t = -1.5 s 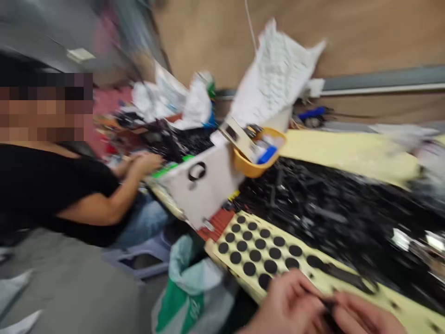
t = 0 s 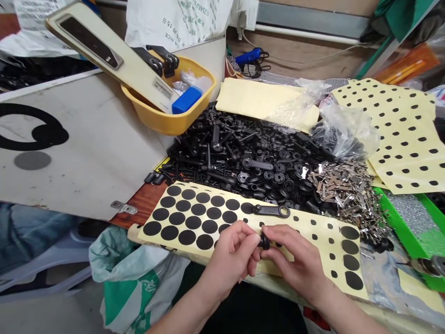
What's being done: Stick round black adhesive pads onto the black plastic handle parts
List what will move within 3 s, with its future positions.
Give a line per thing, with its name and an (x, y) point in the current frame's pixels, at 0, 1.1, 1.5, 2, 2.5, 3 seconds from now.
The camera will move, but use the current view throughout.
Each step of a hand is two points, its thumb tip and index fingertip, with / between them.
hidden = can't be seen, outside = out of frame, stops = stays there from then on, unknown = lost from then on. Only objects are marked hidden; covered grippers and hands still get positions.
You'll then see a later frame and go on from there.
left hand: (262, 233)/(256, 241) (257, 240)/(254, 247) (256, 233)/(253, 243) (259, 232)/(255, 243) (265, 239)/(260, 235) (269, 241)/(261, 238)
right hand: (270, 244)/(261, 233) (253, 252)/(252, 232) (261, 245)/(257, 225) (268, 232)/(258, 229) (267, 241)/(264, 226) (274, 234)/(269, 233)

